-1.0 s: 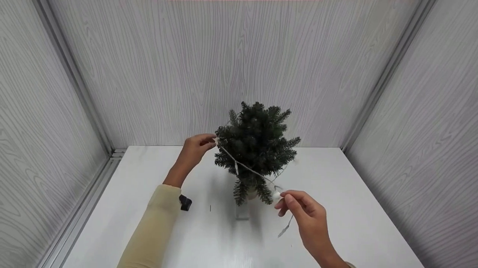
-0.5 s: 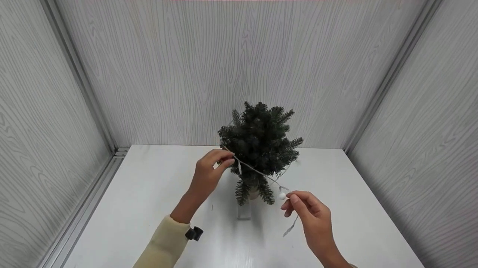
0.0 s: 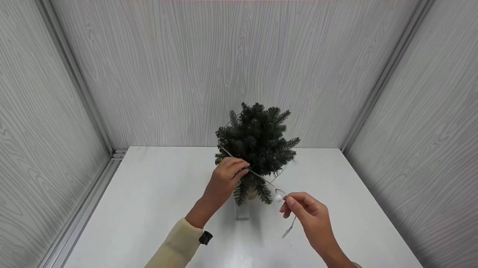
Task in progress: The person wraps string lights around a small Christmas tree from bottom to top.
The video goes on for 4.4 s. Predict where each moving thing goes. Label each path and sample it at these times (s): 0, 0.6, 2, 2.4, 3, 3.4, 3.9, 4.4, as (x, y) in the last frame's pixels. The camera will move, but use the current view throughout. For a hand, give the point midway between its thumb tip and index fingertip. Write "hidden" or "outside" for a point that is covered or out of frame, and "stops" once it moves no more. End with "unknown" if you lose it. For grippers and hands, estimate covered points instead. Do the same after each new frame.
white string lights: (259, 176) (270, 166) (272, 152) (277, 152) (285, 156) (285, 154) (274, 152) (271, 149)
left hand: (245, 165) (242, 158) (248, 148) (268, 146) (288, 142) (287, 138) (259, 150) (253, 153)
right hand: (284, 195) (313, 176) (317, 145) (308, 140) (293, 142) (303, 144) (309, 138) (306, 125)

